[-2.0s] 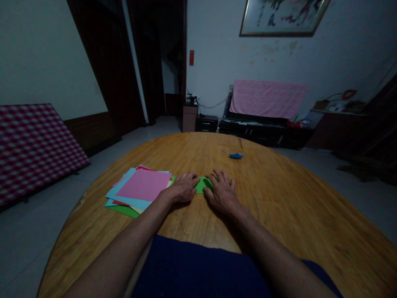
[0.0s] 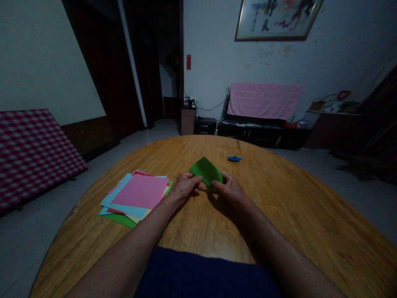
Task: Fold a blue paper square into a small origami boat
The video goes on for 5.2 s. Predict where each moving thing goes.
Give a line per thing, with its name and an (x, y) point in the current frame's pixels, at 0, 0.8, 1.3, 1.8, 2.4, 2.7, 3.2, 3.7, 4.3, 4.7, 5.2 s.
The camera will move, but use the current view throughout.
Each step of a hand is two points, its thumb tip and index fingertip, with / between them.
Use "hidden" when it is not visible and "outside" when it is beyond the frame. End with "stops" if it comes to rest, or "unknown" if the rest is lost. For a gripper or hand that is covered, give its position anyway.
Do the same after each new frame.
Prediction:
green folded paper: (206, 172) (211, 192) (209, 186) (209, 185) (209, 187) (209, 186) (208, 182) (209, 185) stops
left hand: (202, 178)/(201, 180) (201, 197)/(204, 198) (201, 188)/(198, 195) (202, 185)/(200, 175) (205, 189)/(204, 189) (204, 189)/(202, 180) (200, 182)/(199, 187) stops
right hand: (213, 182)/(210, 176) (220, 199)/(216, 197) (216, 185)/(216, 190) (215, 186)/(217, 188) (216, 188)/(216, 185) (216, 188)/(216, 186) (215, 182)/(213, 175) (215, 181)/(214, 184) stops

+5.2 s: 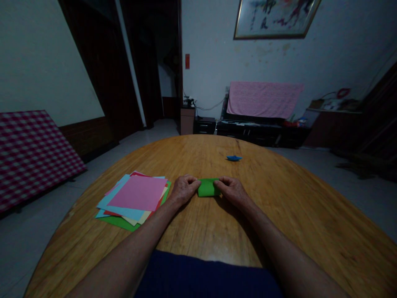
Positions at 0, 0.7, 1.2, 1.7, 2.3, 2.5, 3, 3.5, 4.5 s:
left hand: (199, 181)/(199, 186) (199, 181)/(198, 187) (198, 184)/(199, 190) (198, 185)/(199, 190) (199, 186)/(199, 190) (199, 187)/(199, 189) (198, 188)/(199, 187) (198, 189)/(201, 194) (202, 196)/(202, 197)
right hand: (216, 181)/(214, 186) (216, 181)/(215, 187) (217, 182)/(219, 191) (217, 185)/(218, 191) (216, 187)/(213, 186) (216, 188)/(214, 187) (215, 189)/(211, 189) (214, 189)/(210, 190) (210, 194)/(211, 190)

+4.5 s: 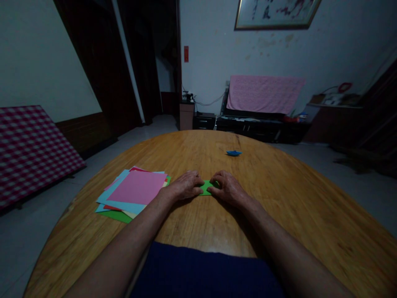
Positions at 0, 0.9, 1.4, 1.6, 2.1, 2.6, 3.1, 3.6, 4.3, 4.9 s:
left hand: (202, 191)/(202, 191) (202, 189)/(203, 190) (203, 192)/(204, 189) (202, 192)/(204, 189) (201, 193)/(204, 189) (201, 193)/(204, 189) (202, 193)/(205, 194) (199, 194)/(208, 195) (203, 195)/(207, 199) (201, 194)/(205, 196)
right hand: (210, 188)/(211, 184) (210, 188)/(211, 185) (207, 191)/(211, 183) (210, 193)/(210, 184) (208, 195)/(210, 184) (215, 188)/(211, 187) (217, 188)/(212, 187) (218, 189)/(212, 192) (217, 192)/(206, 182) (222, 192)/(215, 181)

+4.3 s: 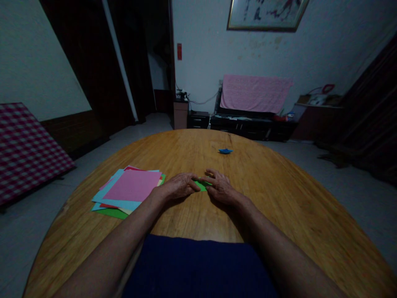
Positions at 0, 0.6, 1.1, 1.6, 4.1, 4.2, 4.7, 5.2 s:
green folded paper: (202, 185) (203, 184) (202, 183) (202, 184) (197, 168) (194, 168) (205, 169) (207, 166)
left hand: (196, 191)/(200, 194) (195, 190)/(198, 192) (196, 190)/(199, 193) (192, 191)/(199, 190) (201, 181)/(205, 170) (200, 180)/(204, 169) (198, 187)/(202, 165) (201, 180)/(207, 180)
right hand: (209, 188)/(199, 179) (214, 188)/(208, 178) (203, 188)/(202, 176) (209, 189)/(207, 175) (199, 180)/(199, 165) (201, 176)/(200, 166) (207, 172)/(206, 171) (206, 172)/(206, 171)

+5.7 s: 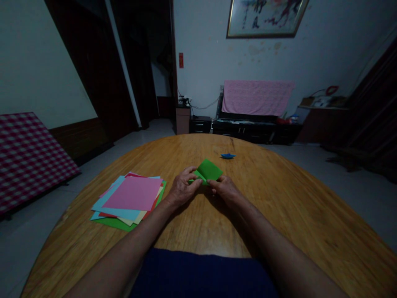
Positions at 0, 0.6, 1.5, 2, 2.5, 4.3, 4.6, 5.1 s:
green folded paper: (206, 173) (202, 171) (201, 172) (201, 173) (200, 173) (200, 175) (199, 175) (199, 179)
left hand: (200, 180)/(200, 184) (196, 177)/(194, 181) (197, 179)/(194, 164) (198, 180)/(198, 181) (199, 181)/(200, 183) (197, 182)/(197, 185) (197, 182)/(196, 185) (195, 187)/(191, 192)
right hand: (207, 181)/(208, 183) (204, 181)/(203, 181) (204, 181)/(205, 186) (206, 178)/(208, 185) (204, 181)/(207, 186) (203, 184)/(206, 189) (203, 184)/(206, 189) (204, 187)/(205, 193)

